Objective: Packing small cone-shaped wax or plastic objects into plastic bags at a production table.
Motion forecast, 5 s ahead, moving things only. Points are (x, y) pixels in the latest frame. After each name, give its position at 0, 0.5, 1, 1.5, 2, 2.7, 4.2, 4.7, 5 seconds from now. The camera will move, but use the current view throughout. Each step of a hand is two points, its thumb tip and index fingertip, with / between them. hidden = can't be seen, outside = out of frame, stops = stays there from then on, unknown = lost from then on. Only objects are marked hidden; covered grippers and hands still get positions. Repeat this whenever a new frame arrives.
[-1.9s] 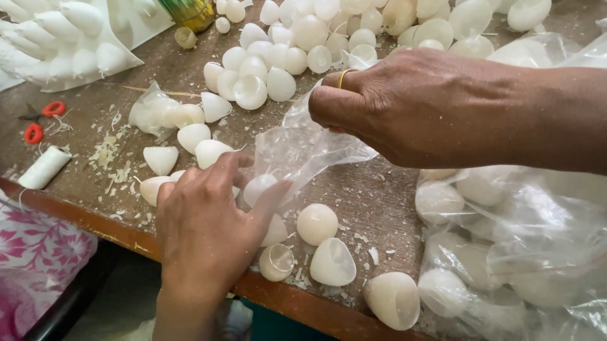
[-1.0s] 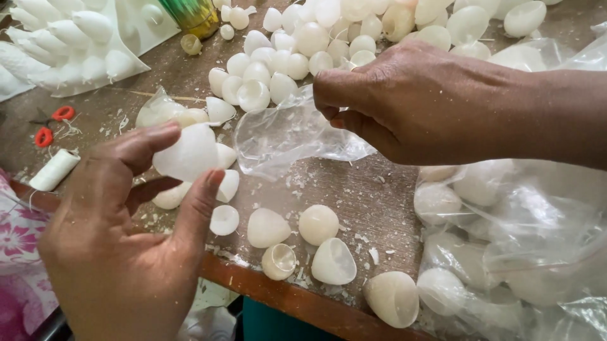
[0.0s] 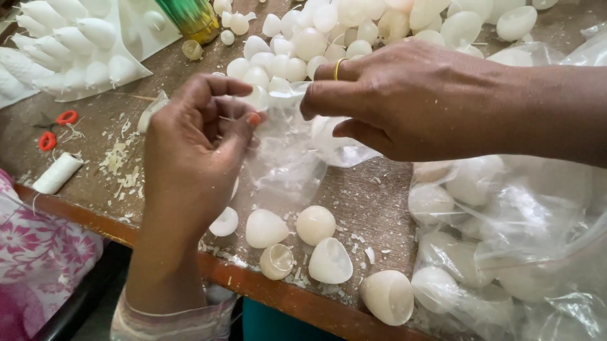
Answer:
clear plastic bag: (299, 147) (281, 153) (263, 105) (317, 164) (299, 155) (298, 157) (295, 142) (304, 149) (323, 162)
white wax cone: (332, 140) (329, 182) (350, 189) (368, 194) (348, 190) (349, 192) (341, 190) stops
white wax cone: (218, 157) (218, 157) (218, 157) (215, 154) (214, 152) (224, 155) (315, 157) stops
white wax cone: (222, 185) (222, 185) (222, 185) (222, 185) (222, 185) (222, 185) (233, 188) (194, 87) (257, 106)
left hand: (257, 121)/(254, 105) (213, 32)/(208, 26) (240, 33)/(236, 27) (254, 130)/(240, 77) (214, 156)/(212, 134) (214, 164)/(207, 128) (245, 178)/(234, 163) (224, 96)/(208, 60) (290, 88)/(289, 94)
right hand: (341, 133)/(324, 110) (317, 158)/(267, 134) (318, 134)/(270, 121) (332, 112)/(259, 93) (342, 131)/(265, 118) (355, 128)/(273, 119) (324, 116)/(304, 100) (324, 126)/(293, 107) (326, 127)/(297, 110)

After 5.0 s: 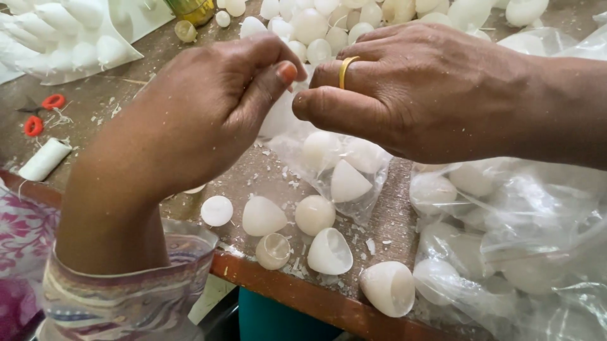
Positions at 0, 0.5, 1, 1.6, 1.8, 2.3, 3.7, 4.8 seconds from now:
clear plastic bag: (327, 152) (322, 118) (327, 109) (307, 56) (307, 43) (334, 29) (343, 41) (334, 48)
white wax cone: (348, 182) (355, 180) (328, 166) (285, 109) (294, 100) hidden hidden hidden
white wax cone: (321, 151) (334, 144) (327, 125) (306, 88) (315, 78) (343, 71) (322, 73) (322, 94)
white wax cone: (262, 89) (316, 109) (322, 84) (330, 64) (340, 45) (363, 24) hidden (356, 75)
white wax cone: (365, 155) (376, 154) (362, 147) (333, 115) hidden hidden (345, 116) (354, 127)
left hand: (295, 72)/(291, 80) (232, 16)/(211, 4) (284, 81)/(300, 89) (240, 1)/outside (248, 17)/(270, 10) (343, 101)/(328, 34) (336, 77)/(341, 51) (294, 54)/(309, 39)
right hand: (330, 115)/(301, 96) (341, 71)/(321, 55) (323, 54)/(338, 21) (328, 25)/(339, 8) (338, 93)/(356, 26) (370, 81)/(372, 16) (356, 59)/(398, 51) outside/(366, 1)

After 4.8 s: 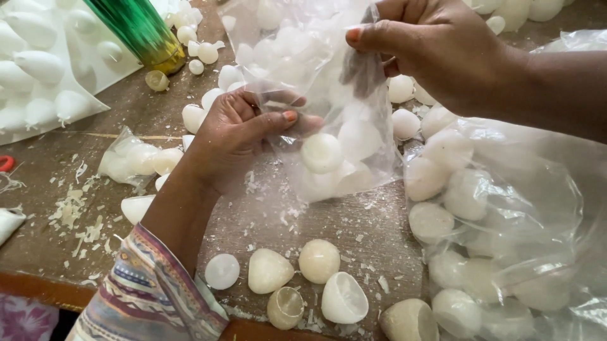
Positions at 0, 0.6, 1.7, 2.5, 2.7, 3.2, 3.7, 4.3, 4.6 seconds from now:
clear plastic bag: (327, 109) (338, 108) (319, 106) (324, 136) (324, 137) (327, 131) (370, 142) outside outside
white wax cone: (322, 152) (334, 151) (310, 150) hidden hidden hidden hidden hidden hidden
white wax cone: (358, 139) (379, 149) (353, 144) hidden hidden hidden hidden hidden hidden
white wax cone: (353, 180) (362, 186) (337, 176) hidden hidden hidden hidden hidden hidden
left hand: (290, 116)/(302, 100) (267, 81)/(289, 90) (303, 128)/(316, 122) (255, 118)/(267, 104) (259, 124)/(282, 120) (318, 152)/(301, 82) (350, 187)/(352, 132) outside outside
right hand: (355, 36)/(353, 68) outside/(363, 52) (348, 85)/(347, 86) (370, 58)/(374, 70) (378, 60)/(366, 70) (357, 119)/(351, 73) (421, 124)/(396, 103) outside outside

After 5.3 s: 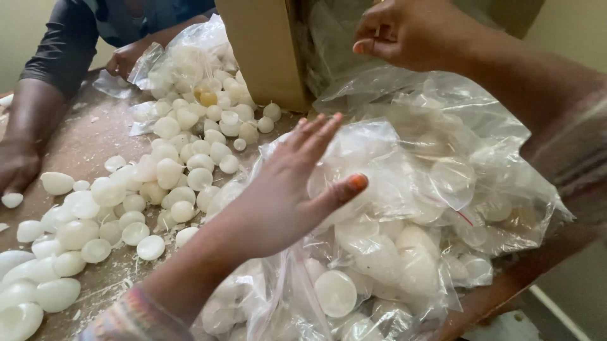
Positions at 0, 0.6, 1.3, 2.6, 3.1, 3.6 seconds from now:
clear plastic bag: hidden (214, 69) (97, 239) (101, 224) outside (64, 327)
left hand: (357, 186)/(324, 115) (139, 256)/(106, 177) (43, 305)/(55, 261) (107, 302)/(57, 251) outside (70, 300)/(69, 281)
right hand: (354, 72)/(353, 62) (228, 54)/(235, 59) (90, 152)/(108, 166) (127, 248)/(129, 237) (63, 260)/outside (105, 295)/(71, 293)

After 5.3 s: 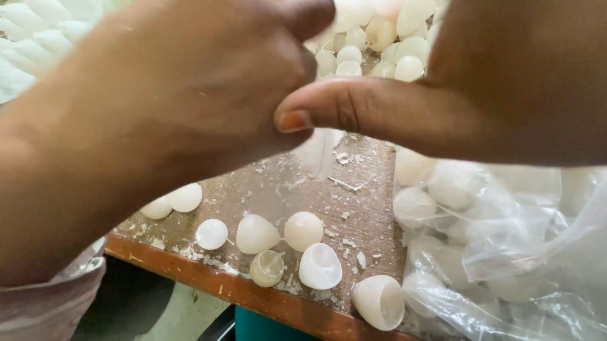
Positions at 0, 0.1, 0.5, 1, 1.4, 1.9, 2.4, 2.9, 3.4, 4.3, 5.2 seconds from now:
clear plastic bag: (318, 152) (319, 152) (355, 147) (334, 161) (321, 180) (321, 183) (328, 185) (295, 171) (319, 201) (308, 170) (301, 168)
white wax cone: hidden hidden hidden (243, 105) (243, 105) (243, 105) (243, 105) (251, 110) (372, 105) (323, 158) (344, 165)
left hand: (291, 93)/(284, 79) (300, 94)/(294, 82) (351, 112)/(339, 48) (333, 118)/(333, 122) (330, 144)/(337, 165) (337, 145)/(337, 144) (249, 89)/(236, 83) (251, 132)/(240, 94) (326, 125)/(322, 79) (289, 152)/(310, 131) (184, 179)/(196, 146)
right hand: (334, 144)/(323, 31) (327, 118)/(326, 13) (378, 112)/(385, 76) (386, 214)/(364, 193) (422, 161)/(392, 150) (414, 167)/(403, 195) (416, 192)/(408, 191) (481, 173)/(472, 177) (412, 205)/(442, 206) (405, 168)/(405, 156) (397, 148)/(358, 139)

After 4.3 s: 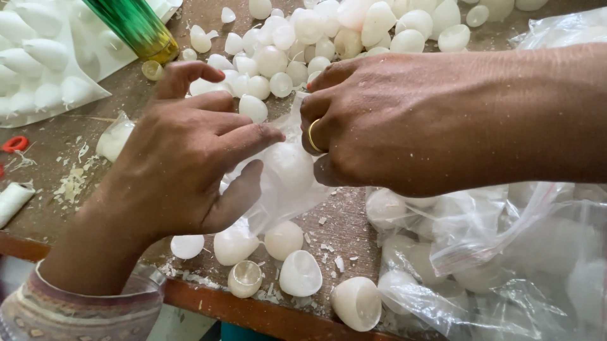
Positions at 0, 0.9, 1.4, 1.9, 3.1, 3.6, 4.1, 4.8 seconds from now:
clear plastic bag: (280, 175) (275, 174) (279, 177) (292, 184) (304, 171) (296, 169) (306, 169) (317, 164)
white wax cone: (289, 163) (309, 168) (316, 170) (333, 178) hidden hidden (330, 165) (332, 156)
white wax cone: hidden (168, 169) (225, 76) (300, 120) (304, 183) (309, 186) (314, 190) (312, 185)
left hand: (260, 159)/(279, 138) (162, 191)/(174, 158) (246, 120)/(227, 72) (283, 136)/(292, 97) (308, 199)/(311, 163) (308, 212)/(295, 205) (273, 215)/(271, 196) (260, 194)/(256, 188)
right hand: (373, 169)/(372, 158) (364, 150)/(328, 143) (354, 142)/(333, 136) (375, 130)/(381, 127) (381, 184)/(353, 175) (363, 188)/(353, 189) (371, 146)/(356, 153) (365, 151)/(388, 152)

